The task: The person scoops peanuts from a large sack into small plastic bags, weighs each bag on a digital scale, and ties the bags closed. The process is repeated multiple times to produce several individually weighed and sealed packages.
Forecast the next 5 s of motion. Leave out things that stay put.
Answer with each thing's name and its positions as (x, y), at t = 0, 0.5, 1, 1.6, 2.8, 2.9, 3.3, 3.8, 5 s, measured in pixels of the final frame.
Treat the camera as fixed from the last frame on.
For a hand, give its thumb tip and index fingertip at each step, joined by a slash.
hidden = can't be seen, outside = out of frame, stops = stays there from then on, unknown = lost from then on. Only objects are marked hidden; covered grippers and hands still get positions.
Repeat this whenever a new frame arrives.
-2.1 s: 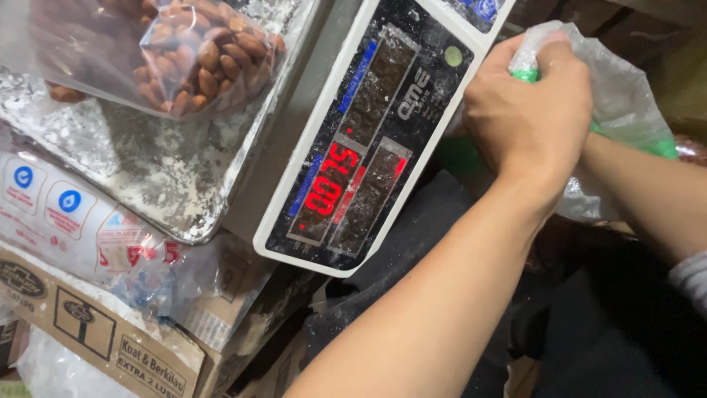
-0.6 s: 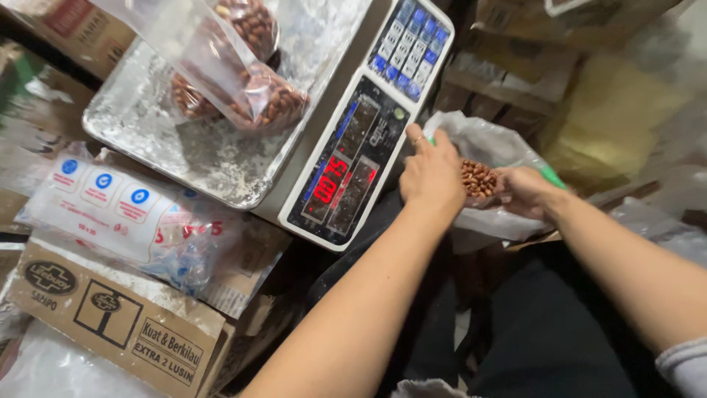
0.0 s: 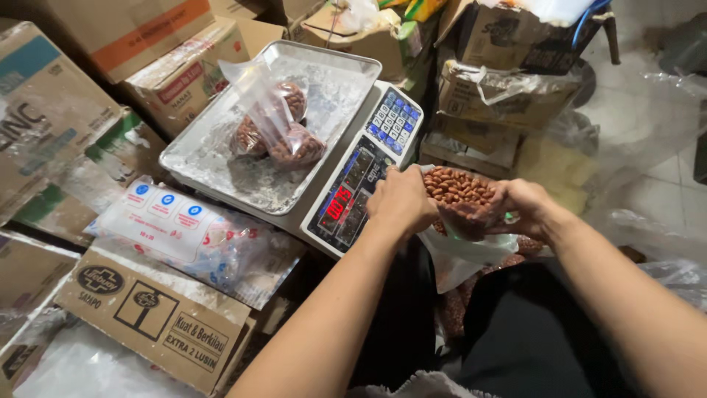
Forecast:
translucent plastic scoop: (464, 202) (417, 106) (370, 77) (362, 58) (349, 39) (350, 39) (358, 52) (360, 46) (342, 31)
small clear bag of peanuts: (282, 127) (282, 127) (279, 138) (275, 143) (268, 148) (268, 148) (264, 139) (266, 134) (252, 154)
white sack with green stripe: (464, 243) (440, 260) stops
left hand: (435, 203)/(415, 175) (222, 27)/(203, 27) (242, 84)/(249, 85) (278, 94)/(277, 87) (269, 93)/(275, 70) (268, 92)/(274, 68) (263, 87)/(272, 65) (245, 77)/(249, 72) (217, 73)/(253, 68)
right hand: (496, 203)/(480, 189) (453, 99)/(428, 87) (408, 55)/(402, 59) (398, 26)/(392, 23) outside outside (376, 15)/(374, 5) (383, 5)/outside outside

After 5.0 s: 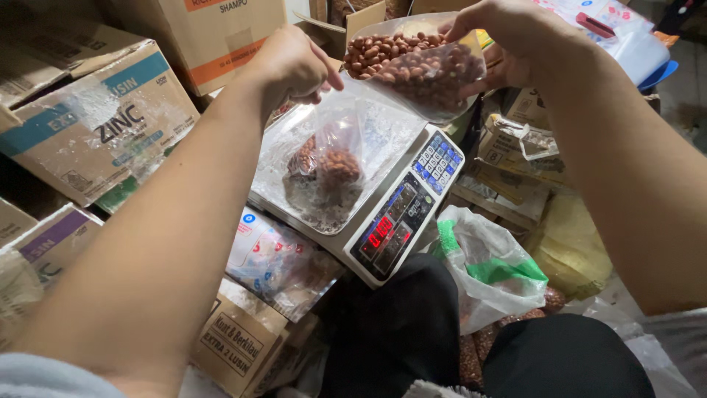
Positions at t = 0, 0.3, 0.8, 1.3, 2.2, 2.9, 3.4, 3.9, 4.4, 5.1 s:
translucent plastic scoop: (418, 66) (422, 62) (409, 62) (413, 58) (413, 53) (413, 54) (416, 58) (424, 81) (417, 93) (427, 77)
left hand: (306, 87)/(336, 87) (313, 92)/(329, 96) (325, 97)/(333, 96) (338, 101)/(345, 90) (338, 102)/(348, 89) (338, 103)/(344, 92) (339, 99)/(341, 87) (326, 88)/(327, 75) (331, 67)/(332, 72) (325, 63)/(330, 68)
right hand: (450, 38)/(445, 31) (455, 35)/(447, 27) (433, 33)/(451, 12) (412, 15)/(421, 9) (407, 27)/(418, 1) (404, 12)/(411, 2) (420, 30)/(435, 4) (453, 59)/(461, 55) (448, 69)/(455, 65) (463, 52)/(483, 55)

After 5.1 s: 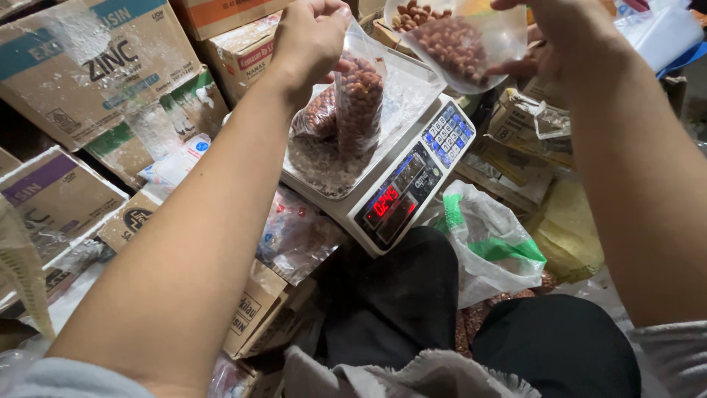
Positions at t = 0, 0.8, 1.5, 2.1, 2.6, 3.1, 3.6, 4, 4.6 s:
translucent plastic scoop: (455, 39) (427, 6) (434, 25) (319, 98) (124, 260) (136, 263) (133, 255) stops
left hand: (344, 11)/(349, 19) (330, 1)/(341, 13) outside/(342, 8) outside/(287, 37) (97, 176)/(118, 189) (116, 210)/(128, 214) (226, 134)/(220, 121) (335, 84)/(325, 79) (370, 41)/(345, 29)
right hand: (499, 12)/(517, 19) outside outside (374, 65)/(353, 78) (216, 233)/(211, 213) (215, 244)/(216, 222) (265, 207)/(258, 195) (395, 84)/(391, 69) (386, 42)/(383, 38)

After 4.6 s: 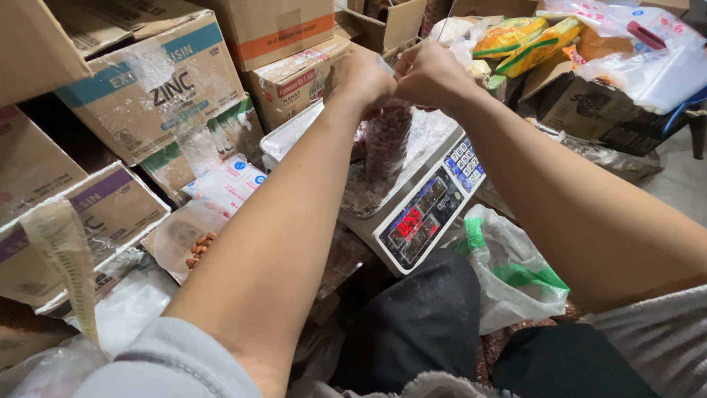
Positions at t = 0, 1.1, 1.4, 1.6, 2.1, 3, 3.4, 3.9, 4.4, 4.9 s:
small clear bag of peanuts: (387, 138) (368, 157) (365, 139) (363, 155) (366, 180) (375, 163) (374, 176) (375, 171) (381, 159) (382, 155)
left hand: (386, 84)/(364, 73) (353, 111)/(339, 104) (328, 84)/(326, 88) (330, 100)/(331, 101) (371, 119)/(368, 117) (392, 137)/(364, 101) (398, 153)/(398, 156) (394, 159)/(391, 157) (402, 122)/(409, 125) (390, 131)/(396, 143)
right hand: (401, 85)/(398, 81) (394, 142)/(386, 117) (404, 114)/(404, 107) (401, 113)/(399, 97) (364, 146)/(361, 126) (390, 117)/(378, 140) (397, 132)/(380, 163) (393, 135)/(379, 175) (403, 60)/(401, 85) (430, 74)/(429, 80)

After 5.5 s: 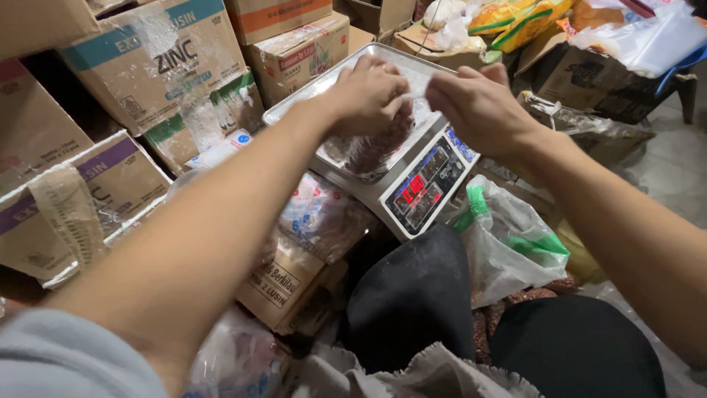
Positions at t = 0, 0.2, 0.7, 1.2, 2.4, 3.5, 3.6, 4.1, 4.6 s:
small clear bag of peanuts: (381, 135) (393, 129) (562, 75) (395, 151) (374, 142) (370, 158) (368, 157) (354, 145) (353, 143)
left hand: (401, 106)/(405, 99) (412, 101)/(421, 87) (417, 49)/(406, 53) (395, 67)/(389, 82) (377, 90)/(377, 84) (354, 104)/(333, 86) (351, 104)/(331, 83) (342, 98)/(316, 57) (336, 94)/(295, 67)
right hand: (431, 100)/(435, 103) (465, 84)/(453, 93) (486, 33)/(476, 17) (395, 91)/(398, 93) (393, 73)/(388, 89) (357, 105)/(355, 102) (363, 109)/(357, 104) (357, 107)/(355, 84) (359, 112)/(356, 100)

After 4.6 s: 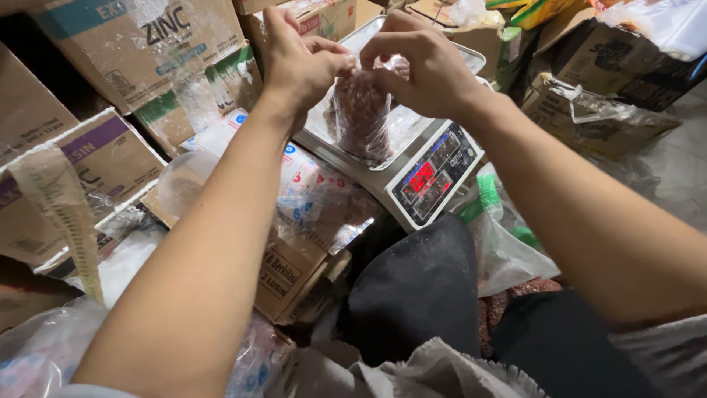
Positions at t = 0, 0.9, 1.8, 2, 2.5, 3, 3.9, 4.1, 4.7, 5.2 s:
small clear bag of peanuts: (362, 113) (361, 126) (385, 119) (381, 111) (429, 159) (535, 233) hidden hidden hidden hidden
white sack with green stripe: (506, 238) (506, 238) (506, 238) (506, 238) (506, 238) (506, 238) (565, 212) (560, 215) (536, 224) (536, 224)
left hand: (346, 57)/(302, 23) (352, 71)/(363, 64) (373, 89)/(380, 81) (368, 72)/(378, 66) (422, 79)/(433, 86) (557, 181)/(531, 168) (597, 268)/(577, 249) (590, 261)/(574, 246) (550, 229)/(544, 223) (380, 230)/(372, 208)
right hand: (372, 78)/(369, 64) (366, 54)/(379, 66) (388, 23)/(391, 59) (409, 9)/(405, 33) (439, 160)/(432, 131) (548, 230)/(529, 221) (611, 249)/(613, 249) (606, 245)/(607, 242) (545, 234)/(544, 226) (428, 223)/(424, 216)

